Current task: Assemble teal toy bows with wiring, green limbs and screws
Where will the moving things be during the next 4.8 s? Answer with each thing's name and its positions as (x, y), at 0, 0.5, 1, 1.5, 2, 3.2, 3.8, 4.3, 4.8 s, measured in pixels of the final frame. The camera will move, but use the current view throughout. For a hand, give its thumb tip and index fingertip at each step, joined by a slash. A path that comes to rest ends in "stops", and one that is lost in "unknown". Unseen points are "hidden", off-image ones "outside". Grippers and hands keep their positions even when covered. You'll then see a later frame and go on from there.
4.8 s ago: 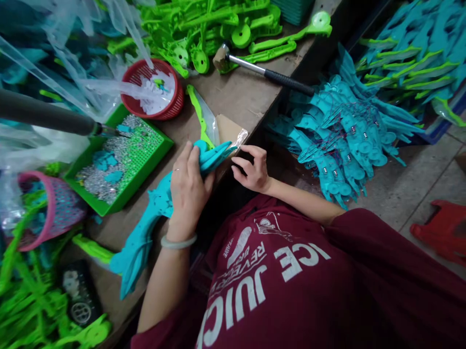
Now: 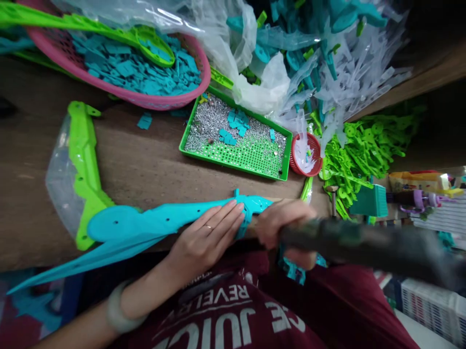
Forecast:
teal toy bow with green limbs: (242, 209) (208, 213) (200, 214) (204, 217) (208, 216) (216, 223) (219, 232) (209, 221) (203, 218)
gray electric screwdriver: (364, 247) (363, 106) (342, 119) stops
left hand: (232, 233)/(245, 216) (270, 222)/(278, 208) (274, 232)/(278, 237) (268, 230)/(277, 234) (283, 225)/(296, 232) (278, 231)/(290, 236) (294, 280)/(287, 272) (287, 263)/(273, 247) (284, 253)/(273, 250)
right hand: (288, 251)/(266, 223) (312, 129)/(325, 111) (295, 235)/(288, 220) (292, 265)/(294, 253) (278, 259)/(283, 247) (313, 261)/(312, 238) (319, 289)/(307, 282) (315, 303)/(285, 266) (314, 265)/(299, 254)

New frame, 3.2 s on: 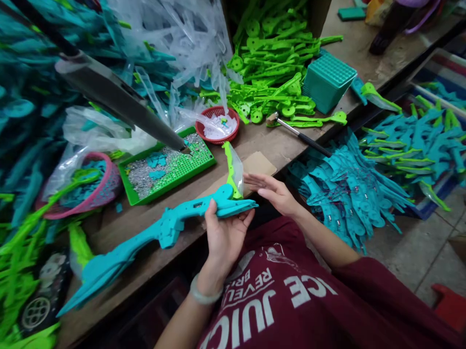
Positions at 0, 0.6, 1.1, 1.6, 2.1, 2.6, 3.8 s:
teal toy bow with green limbs: (170, 226) (171, 230) (173, 228) (176, 229) (171, 240) (179, 231) (182, 213)
gray electric screwdriver: (120, 100) (120, 100) (120, 100) (120, 100) (120, 100) (120, 100) (139, 79)
left hand: (214, 197)/(232, 192) (220, 220)/(242, 216) (222, 212)/(235, 208) (232, 206)/(242, 209) (233, 226)/(242, 227) (243, 208)/(248, 207) (151, 173)/(151, 179)
right hand: (258, 192)/(247, 177) (259, 210)/(253, 212) (265, 221)/(242, 214) (266, 194)/(252, 197) (233, 205)/(227, 210) (252, 200)/(246, 192) (153, 132)/(152, 114)

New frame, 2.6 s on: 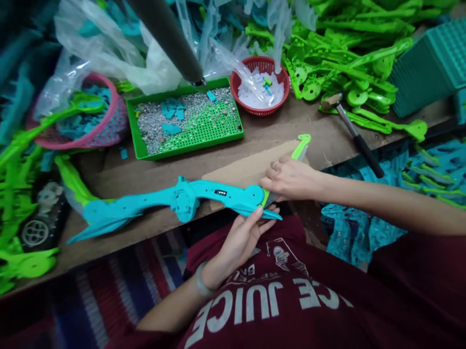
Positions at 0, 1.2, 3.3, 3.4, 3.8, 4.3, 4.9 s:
teal toy bow with green limbs: (183, 199) (192, 185) (192, 185) (192, 185) (192, 185) (196, 187) (192, 181)
gray electric screwdriver: (171, 34) outside hidden outside outside outside outside
small teal cover plate: (171, 129) hidden hidden hidden (202, 156) (219, 170) (222, 164)
left hand: (263, 208)/(267, 206) (165, 127)/(164, 133) (244, 223)/(252, 224) (240, 225)/(254, 220) (201, 163)/(205, 164) (221, 171)/(225, 174) (201, 175)/(222, 179)
right hand: (271, 195)/(267, 185) (182, 74)/(184, 41) unknown

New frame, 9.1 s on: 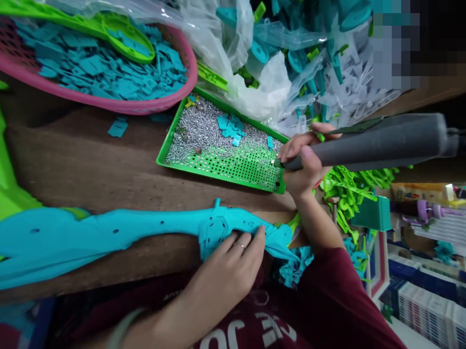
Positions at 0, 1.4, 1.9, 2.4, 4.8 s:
teal toy bow with green limbs: (215, 231) (255, 232) (219, 234) stops
gray electric screwdriver: (368, 143) (324, 135) (336, 171) (362, 242) (373, 224)
left hand: (247, 259)/(264, 241) (249, 231)/(252, 221) (270, 253)/(277, 241) (271, 257)/(276, 245) (271, 255)/(277, 241)
right hand: (303, 148)/(316, 131) (285, 146)/(283, 138) unknown

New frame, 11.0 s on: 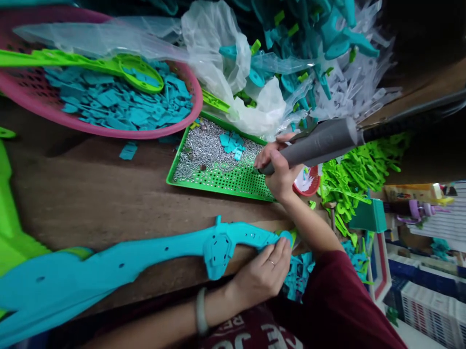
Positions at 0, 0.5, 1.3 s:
teal toy bow with green limbs: (218, 248) (224, 253) (244, 254)
gray electric screwdriver: (315, 145) (302, 133) (391, 265)
left hand: (283, 269)/(295, 251) (279, 275)/(292, 271) (282, 272)/(288, 270)
right hand: (272, 148)/(277, 131) (272, 146)/(269, 132) (340, 256)/(331, 241)

